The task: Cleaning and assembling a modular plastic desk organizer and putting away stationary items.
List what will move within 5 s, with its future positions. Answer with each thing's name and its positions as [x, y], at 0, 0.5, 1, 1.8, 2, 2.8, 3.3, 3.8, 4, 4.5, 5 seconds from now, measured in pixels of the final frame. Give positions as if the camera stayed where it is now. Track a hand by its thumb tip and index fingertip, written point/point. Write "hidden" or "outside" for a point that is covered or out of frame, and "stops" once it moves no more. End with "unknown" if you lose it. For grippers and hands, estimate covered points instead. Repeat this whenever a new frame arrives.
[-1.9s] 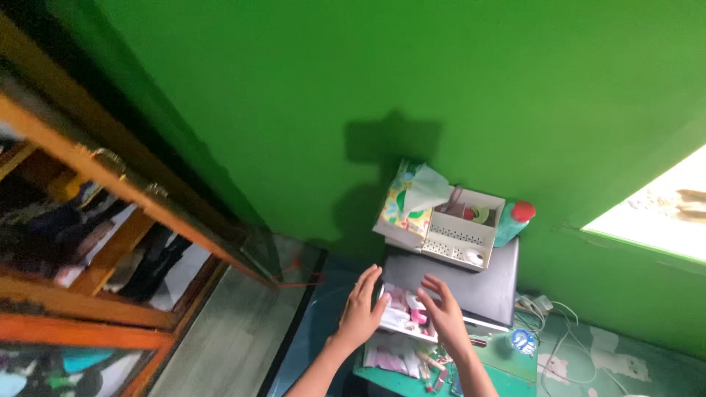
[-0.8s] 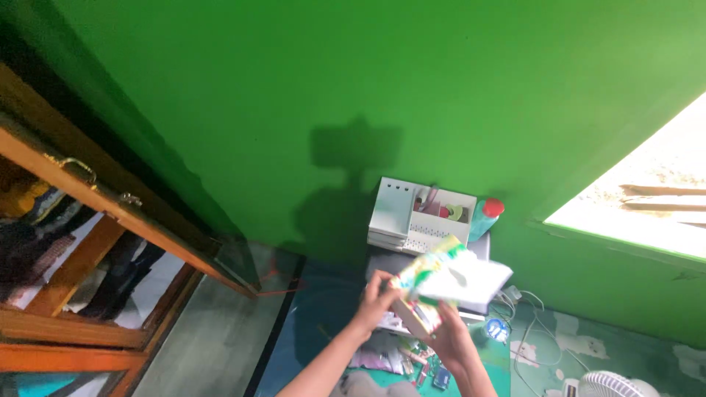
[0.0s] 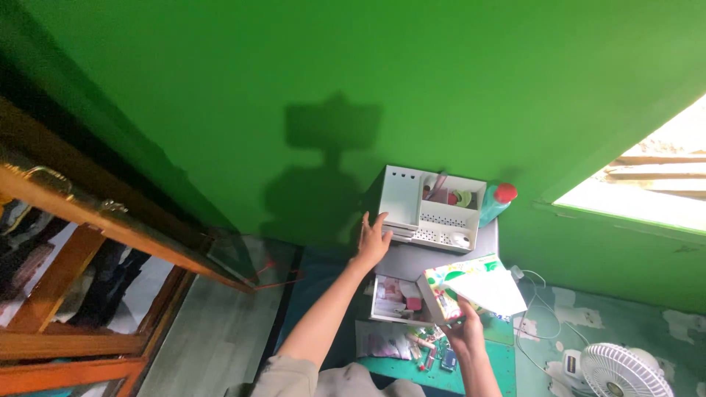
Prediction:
green and yellow tissue pack: [469, 290] [463, 278] [460, 282] [403, 264] [405, 266] [450, 341] outside [473, 375] [475, 375] [494, 369] [494, 369]
teal bottle with red cap: [495, 204] [495, 204] [495, 204] [493, 193] [497, 207] [533, 394] outside [497, 393] [499, 390] [503, 386] [507, 383]
left hand: [391, 231]/[386, 211] [385, 220]/[383, 218] [392, 230]/[383, 213] [391, 275]/[381, 266] [393, 276]/[382, 267] [434, 345]/[424, 327] outside/[462, 385] [466, 372]/[446, 357] [463, 374]/[444, 354] [403, 286]/[398, 276] [385, 218]/[377, 210]
right hand: [463, 298]/[461, 293] [453, 282]/[457, 284] [454, 302]/[461, 293] [481, 200]/[505, 179] [488, 208]/[506, 195] [523, 384]/[543, 373] outside [490, 392]/[503, 384] [492, 394]/[511, 378] [481, 290]/[487, 277] [465, 239]/[475, 230]

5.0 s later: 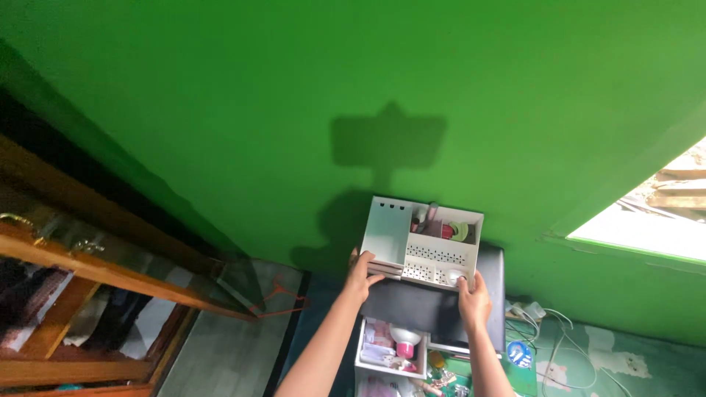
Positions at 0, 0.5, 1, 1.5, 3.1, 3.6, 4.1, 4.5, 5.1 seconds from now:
white plastic desk organizer: [421, 243] [429, 276] [456, 380] outside outside outside outside outside outside
small white drawer with black handle: [392, 347] [392, 347] [392, 347] [392, 347] [379, 315] [374, 312] [377, 314] [372, 309] [372, 309]
left hand: [372, 254]/[368, 244] [373, 292]/[370, 271] outside/[382, 362] outside [385, 322]/[366, 306] [377, 314]/[382, 303] [411, 337]/[429, 338] outside/[368, 383] outside/[357, 386]
right hand: [461, 277]/[473, 266] [478, 312]/[482, 300] outside outside outside unknown

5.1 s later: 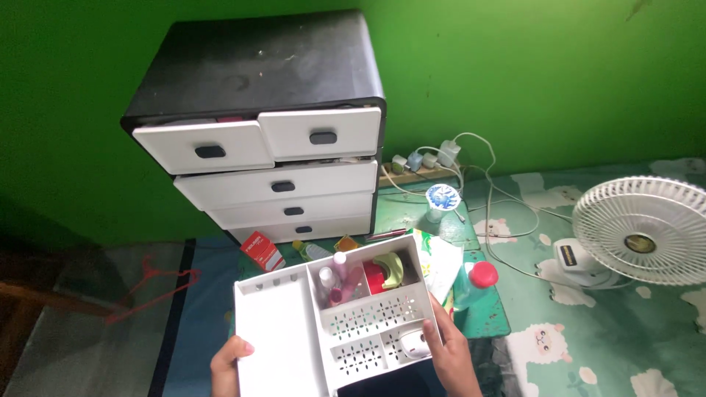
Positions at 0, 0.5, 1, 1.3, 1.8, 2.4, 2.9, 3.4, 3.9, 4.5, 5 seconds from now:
white plastic desk organizer: [334, 325] [278, 319] [190, 339] [134, 355] [144, 358] [202, 350] [186, 351] [195, 352] [152, 368] [198, 343] [242, 321]
pink and white wet wipes pack: [190, 347] [190, 347] [190, 347] [190, 347] [273, 308] [318, 291] [332, 288] [348, 287] [365, 293] stops
small red carton: [261, 251] [261, 251] [261, 251] [261, 251] [261, 251] [261, 251] [261, 251] [255, 253] [248, 254] [357, 318] [464, 331]
left hand: [247, 344]/[261, 328] [181, 363]/[208, 342] outside/[115, 374] outside outside outside/[140, 375] outside/[125, 389] outside/[132, 389] outside [117, 392]/[146, 365] [172, 340]/[190, 323]
right hand: [424, 318]/[428, 294] [457, 287]/[495, 272] [447, 281]/[477, 268] [273, 333]/[273, 308] [259, 341]/[262, 318] [288, 340]/[286, 307] [306, 331]/[300, 302] [312, 336]/[302, 301] [245, 273]/[268, 241] [343, 328]/[371, 303] [442, 335]/[474, 331]

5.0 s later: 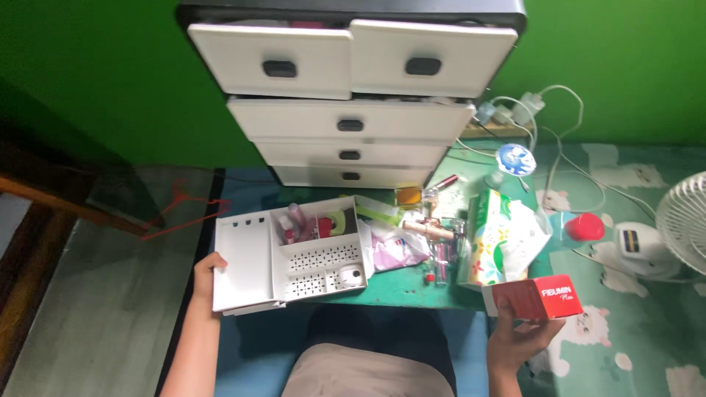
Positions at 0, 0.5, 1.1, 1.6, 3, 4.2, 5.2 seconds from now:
white plastic desk organizer: [289, 255] [299, 250] [315, 250] [320, 244] [320, 244] [320, 244] [343, 250]
small red carton: [534, 299] [637, 295] [594, 283] [608, 259] [488, 133] [487, 141] [487, 141]
left hand: [223, 263]/[238, 249] [241, 249]/[256, 237] [260, 236]/[267, 235] [438, 256]/[428, 214] [473, 150]/[473, 126] [408, 197]/[416, 180] [321, 224]/[327, 203]
right hand: [505, 299]/[542, 300] [601, 290]/[644, 299] [567, 285]/[605, 288] [571, 261]/[619, 255] [502, 171]/[538, 134] [414, 231]/[425, 207] [409, 246]/[412, 231]

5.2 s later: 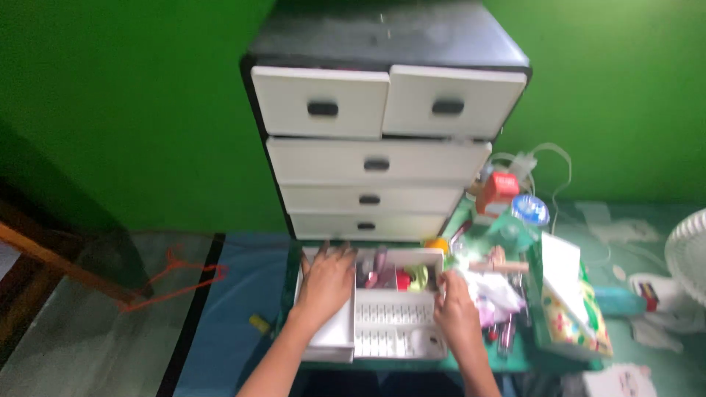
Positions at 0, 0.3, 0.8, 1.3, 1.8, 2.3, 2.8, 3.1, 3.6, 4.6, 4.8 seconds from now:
green and yellow tissue pack: [569, 298] [569, 298] [569, 298] [559, 287] [577, 292] [637, 365] [632, 359] stops
pink and white wet wipes pack: [491, 298] [491, 298] [491, 298] [491, 298] [491, 298] [491, 298] [484, 284] [481, 289] [536, 295] [304, 295] [318, 297]
loose white wipe: hidden hidden hidden [456, 290] [456, 290] [456, 290] [456, 290] [456, 290] [472, 296] [420, 258] [420, 258]
left hand: [350, 272]/[356, 251] [347, 296]/[350, 274] [335, 292]/[337, 270] [331, 293]/[328, 269] [333, 290]/[328, 268] [338, 290]/[332, 268] [486, 334]/[487, 300] [465, 322]/[469, 295] [510, 337]/[509, 303] [276, 289]/[282, 278] [289, 290]/[294, 281]
right hand: [440, 297]/[442, 280] [440, 299]/[444, 282] [439, 295]/[443, 278] [536, 295]/[546, 289] [580, 318]/[608, 310] [619, 388]/[625, 378] [541, 314]/[553, 303] [504, 319]/[527, 309] [529, 327]/[527, 313] [366, 284]/[390, 233] [359, 284]/[362, 244]

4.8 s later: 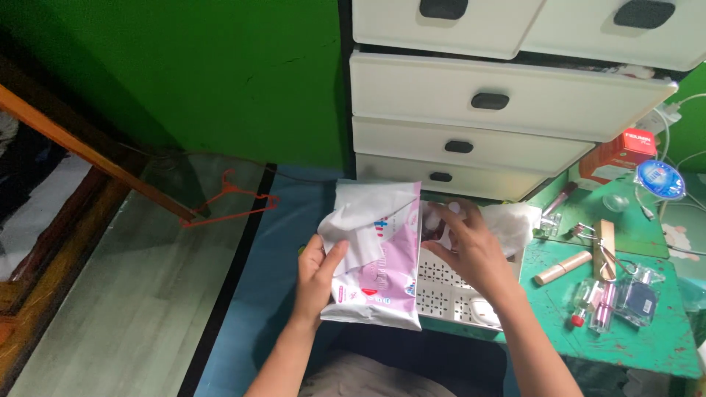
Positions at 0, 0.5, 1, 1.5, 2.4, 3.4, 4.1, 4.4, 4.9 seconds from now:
pink and white wet wipes pack: [374, 255] [378, 254] [379, 258] [411, 252] [406, 239] [400, 236] [397, 238] [395, 238] [393, 233]
loose white wipe: [507, 225] [510, 226] [604, 236] [580, 263] [623, 298] hidden [580, 334] [580, 334] hidden
bunch of cosmetic tubes: [439, 221] [448, 225] [555, 235] [554, 255] [585, 275] stops
light green hair claw clip: [492, 242] [492, 242] [492, 242] [492, 242] [492, 242] [494, 234] [592, 261] [586, 253] [586, 263]
left hand: [343, 244]/[349, 233] [350, 243]/[351, 241] [351, 243]/[354, 231] [384, 241]/[385, 222] [377, 227]/[378, 208] [370, 224]/[372, 209] [369, 229]/[368, 210] [365, 227]/[363, 209] [364, 227]/[366, 211]
right hand: [423, 246]/[435, 201] [428, 223]/[439, 211] [593, 213]/[608, 209] [572, 233]/[578, 231] [644, 261]/[640, 244] [495, 246]/[497, 252] [585, 271]/[591, 266] [586, 270]/[589, 256] [495, 254]/[493, 238]

